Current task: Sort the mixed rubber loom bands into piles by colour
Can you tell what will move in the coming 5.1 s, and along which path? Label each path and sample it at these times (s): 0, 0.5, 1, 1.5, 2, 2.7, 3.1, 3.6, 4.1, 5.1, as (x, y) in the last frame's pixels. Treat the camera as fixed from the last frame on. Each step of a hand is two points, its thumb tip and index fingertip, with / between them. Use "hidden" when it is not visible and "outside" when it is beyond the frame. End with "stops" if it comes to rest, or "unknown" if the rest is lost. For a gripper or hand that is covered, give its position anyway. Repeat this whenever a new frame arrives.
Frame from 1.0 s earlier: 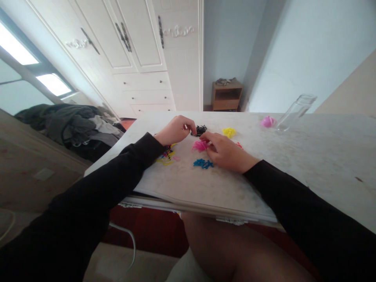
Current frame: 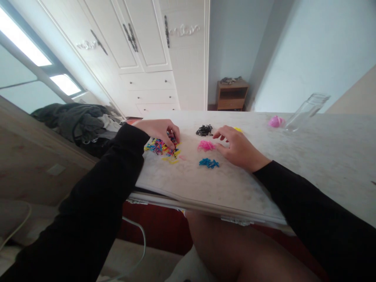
small bunch of mixed loom bands: hidden (176, 144) (178, 141) (181, 140) (194, 138) (208, 139) stops
left hand: (174, 148)/(177, 145) (175, 145)/(173, 146) (178, 144)/(176, 141) (178, 143)/(180, 141) (195, 142)/(193, 136) (209, 145)/(208, 139) (209, 140)/(206, 133) (209, 141)/(207, 134) (211, 143)/(208, 136) (210, 140)/(207, 136)
right hand: (217, 144)/(214, 143) (216, 145)/(214, 144) (216, 145)/(215, 146) (217, 146)/(214, 148) (215, 145)/(213, 146) (213, 143)/(213, 144) (216, 142)/(215, 143) (212, 140)/(212, 140) (214, 137)/(212, 141) (216, 159)/(214, 161)

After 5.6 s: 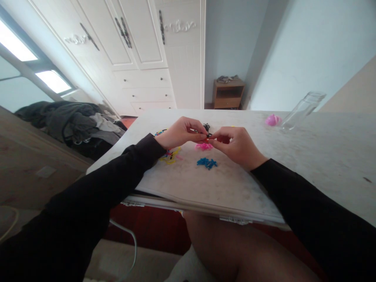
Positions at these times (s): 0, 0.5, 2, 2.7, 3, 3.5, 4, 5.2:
small bunch of mixed loom bands: (208, 136) (209, 136) (207, 134) (208, 134) (206, 133) (205, 133) (199, 125) hidden
yellow loom band: (209, 140) (212, 140) (231, 130) hidden hidden hidden hidden hidden
red loom band: hidden hidden (203, 137) (203, 137) (203, 135) (204, 136) (215, 124) (242, 143)
left hand: (210, 141)/(206, 137) (211, 141)/(206, 137) (211, 134)/(203, 132) (211, 134)/(203, 133) (210, 134)/(203, 132) (210, 134)/(203, 131) (204, 123)/(197, 123) (187, 119)/(187, 120)
right hand: (209, 141)/(209, 144) (213, 140)/(212, 144) (232, 131)/(234, 133) (223, 135)/(222, 138) (209, 147)/(205, 144) (208, 146)/(201, 143) (220, 129)/(214, 131) (237, 133)/(242, 145)

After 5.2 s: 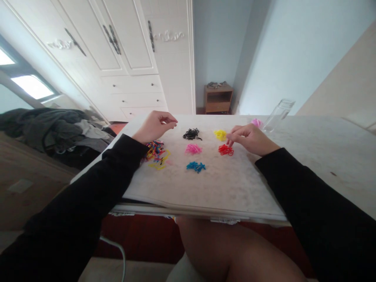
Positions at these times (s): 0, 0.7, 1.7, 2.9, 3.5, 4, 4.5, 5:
small bunch of mixed loom bands: hidden hidden (162, 146) (163, 140) (172, 138) (195, 138) (203, 133) (202, 137)
left hand: (176, 125)/(177, 125) (175, 130)/(175, 131) (163, 147)/(164, 146) (168, 144)/(163, 141) (175, 144)/(174, 140) (197, 143)/(195, 132) (209, 141)/(202, 131) (207, 137)/(201, 133)
right hand: (222, 137)/(228, 147) (218, 139)/(224, 149) (219, 136)/(223, 145) (218, 137)/(222, 146) (221, 137)/(222, 145) (214, 131)/(217, 137) (200, 132)/(204, 137) (219, 125)/(221, 128)

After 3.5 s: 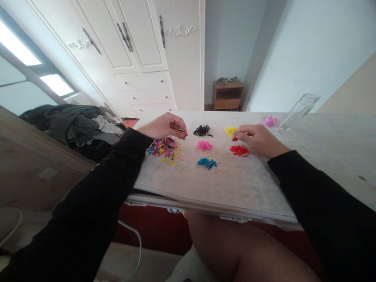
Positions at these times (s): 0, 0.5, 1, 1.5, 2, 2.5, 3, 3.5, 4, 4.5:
small bunch of mixed loom bands: (184, 134) (207, 134) (215, 130) (215, 133) (216, 129) (219, 142) (222, 154) stops
left hand: (186, 140)/(185, 135) (209, 139)/(207, 128) (222, 138)/(214, 128) (220, 133)/(213, 129) (218, 128)/(213, 128) (224, 140)/(220, 137) (228, 155)/(223, 151) stops
right hand: (234, 134)/(234, 142) (227, 127)/(229, 134) (213, 128)/(216, 133) (232, 122)/(234, 124) (238, 125)/(237, 126) (236, 124)/(236, 127) (236, 125)/(235, 128) stops

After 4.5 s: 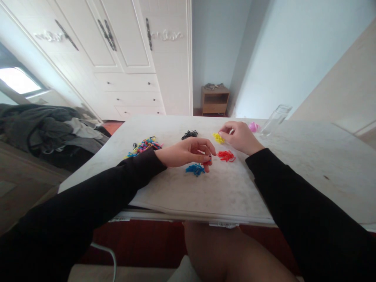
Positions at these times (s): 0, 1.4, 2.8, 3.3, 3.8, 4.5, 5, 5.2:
small bunch of mixed loom bands: (209, 161) (200, 130) (205, 138) stops
red loom band: hidden hidden hidden hidden hidden (209, 144) (228, 149) (226, 152)
left hand: (215, 162)/(211, 158) (205, 130)/(198, 126) (209, 136)/(201, 132) (210, 138)/(202, 136) stops
right hand: (220, 133)/(221, 136) (204, 166)/(205, 167) (213, 135)/(214, 137) (206, 142)/(206, 142) (203, 145)/(206, 143) (207, 146)/(212, 147) (225, 153)/(230, 151) (224, 156)/(229, 154)

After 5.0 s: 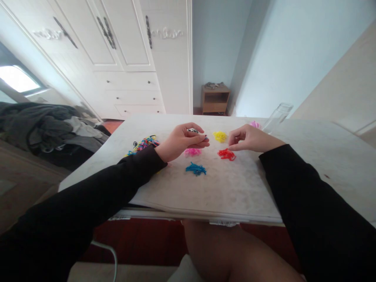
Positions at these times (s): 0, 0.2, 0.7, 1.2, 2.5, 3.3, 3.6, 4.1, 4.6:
small bunch of mixed loom bands: (206, 139) (206, 139) (210, 143) (210, 144) (210, 139) (206, 140) (201, 138) (191, 139) hidden
left hand: (209, 137)/(201, 134) (210, 137)/(202, 134) (212, 143)/(205, 137) (213, 146)/(206, 139) (213, 145)/(206, 141) (206, 145)/(207, 142) (202, 141)/(203, 142) (187, 143)/(193, 145) (188, 134)/(188, 132)
right hand: (225, 151)/(231, 150) (224, 155)/(229, 153) (211, 145)/(212, 140) (209, 145)/(208, 141) (211, 138)/(215, 139) (208, 139)/(211, 141) (207, 138)/(211, 140) (209, 136)/(213, 143) (208, 137)/(213, 144)

